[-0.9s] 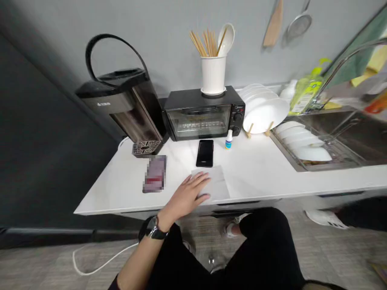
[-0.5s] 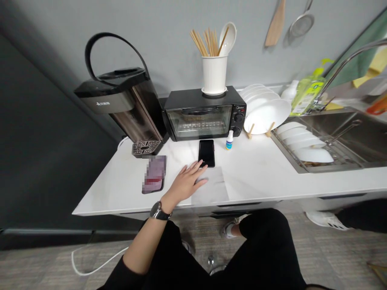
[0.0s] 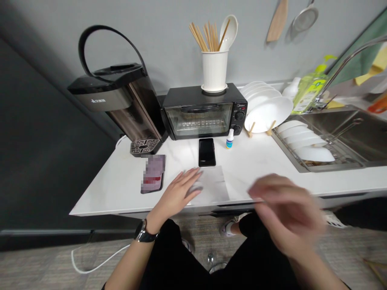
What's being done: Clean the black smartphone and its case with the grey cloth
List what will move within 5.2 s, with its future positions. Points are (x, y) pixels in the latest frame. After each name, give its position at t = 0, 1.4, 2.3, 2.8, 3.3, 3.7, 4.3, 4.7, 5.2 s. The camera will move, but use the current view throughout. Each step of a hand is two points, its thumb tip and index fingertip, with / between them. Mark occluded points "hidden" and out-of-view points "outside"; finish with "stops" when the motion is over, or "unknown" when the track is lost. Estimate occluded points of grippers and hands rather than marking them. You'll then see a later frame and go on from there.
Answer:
small white and blue spray bottle: (230, 139) (221, 212) (303, 250) (260, 219) (224, 179) stops
left hand: (200, 192)/(203, 173) (211, 206)/(211, 203) (169, 213)/(165, 222) (189, 174)/(187, 182) (188, 175)/(185, 183) stops

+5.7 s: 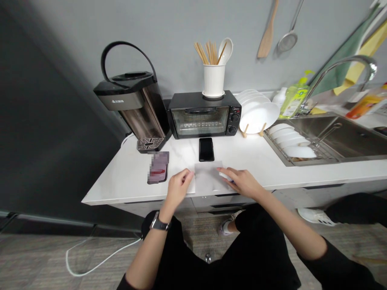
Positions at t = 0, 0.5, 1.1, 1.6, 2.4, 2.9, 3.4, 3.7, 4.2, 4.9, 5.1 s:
small white and blue spray bottle: (226, 176) (231, 214) (249, 146) stops
black smartphone: (206, 149) (206, 149) (206, 149) (207, 147) (218, 171) (223, 179) (232, 177) (235, 178) (203, 154) (212, 148) (214, 148)
translucent black-edged phone case: hidden hidden hidden hidden (220, 172) (224, 180) (233, 176) (236, 180) (226, 175) (232, 180) (230, 176)
left hand: (194, 173)/(191, 183) (239, 212)/(218, 218) (209, 177)/(207, 179) (209, 148)/(201, 145) (213, 181)/(212, 162) (216, 190)/(217, 169) (227, 188)/(223, 163) (232, 192)/(225, 162) (216, 169)/(200, 146) (211, 154)/(212, 144) (211, 153)/(212, 144)
right hand: (224, 180)/(216, 169) (227, 222)/(217, 210) (242, 148)/(246, 137) (254, 155)/(255, 150) (229, 154)/(220, 164) (232, 162)/(228, 170) (247, 168)/(236, 172) (249, 166)/(233, 168) (248, 163)/(238, 163) stops

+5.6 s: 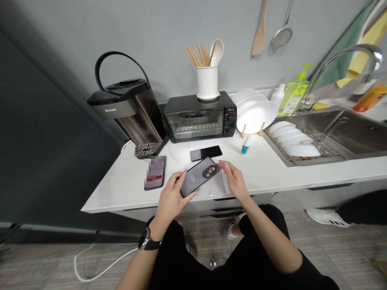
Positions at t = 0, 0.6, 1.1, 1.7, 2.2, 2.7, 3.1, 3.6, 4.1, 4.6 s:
grey cleaning cloth: (218, 184) (224, 173) (203, 176) (200, 178) (209, 171) (218, 168) (210, 176) (200, 181) (204, 173) (214, 167)
translucent black-edged phone case: (199, 176) (215, 176) (217, 174) (216, 175) (216, 176) (214, 177) (215, 177) (217, 177) (217, 173) (211, 178)
left hand: (195, 190)/(188, 171) (211, 189)/(205, 168) (207, 189)/(203, 165) stops
right hand: (223, 165)/(217, 164) (230, 174)/(228, 172) (198, 201)/(199, 183) (195, 202)/(197, 184) (202, 193)/(207, 177) (221, 185)/(220, 173) (218, 193)/(214, 182) (201, 198)/(198, 188) (200, 192)/(202, 179) (215, 185)/(217, 172)

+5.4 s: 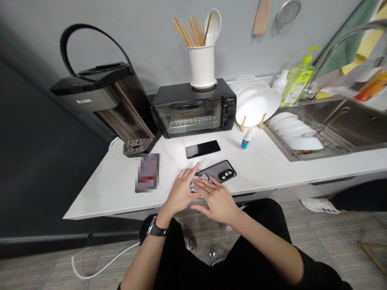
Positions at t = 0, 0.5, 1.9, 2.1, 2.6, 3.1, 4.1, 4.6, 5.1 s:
grey cleaning cloth: (200, 182) (203, 179) (203, 179) (224, 168) (218, 173) (205, 180) (204, 176) (218, 173) (224, 169)
right hand: (194, 204)/(195, 184) (196, 198)/(198, 180) (197, 200)/(198, 183) (219, 183)/(219, 170) (216, 186)/(214, 176) (205, 196)/(203, 184) (195, 194)/(200, 177) (209, 184)/(212, 171) (218, 182)/(220, 169)

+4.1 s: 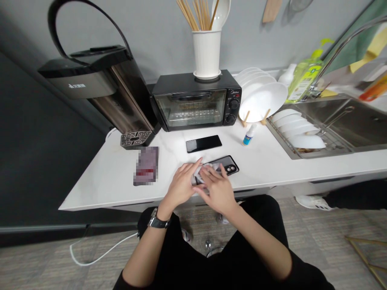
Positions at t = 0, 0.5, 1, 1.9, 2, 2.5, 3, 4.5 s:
grey cleaning cloth: (204, 171) (219, 168) (226, 165) (203, 175) (210, 167) (204, 173) (205, 178) (212, 177)
translucent black-edged phone case: (218, 167) (211, 171) (212, 171) (216, 167) (216, 167) stops
right hand: (195, 188)/(200, 171) (209, 178)/(213, 165) (219, 177)/(221, 164) (197, 191)/(197, 176) (205, 183)/(205, 169) (198, 190)/(198, 175) (197, 197)/(198, 179) (204, 191)/(204, 176)

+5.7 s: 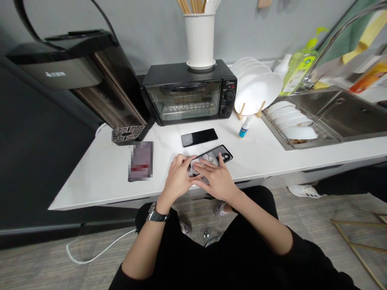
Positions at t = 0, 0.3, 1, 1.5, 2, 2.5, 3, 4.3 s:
grey cleaning cloth: (203, 165) (221, 161) (202, 169) (207, 161) (219, 158) (221, 155) (221, 156) (205, 162)
right hand: (193, 182)/(193, 167) (207, 174)/(210, 158) (193, 185)/(195, 170) (196, 178)/(202, 160) (207, 170)/(212, 161) (209, 169)/(213, 161) (207, 167)/(211, 156) (200, 176)/(199, 164)

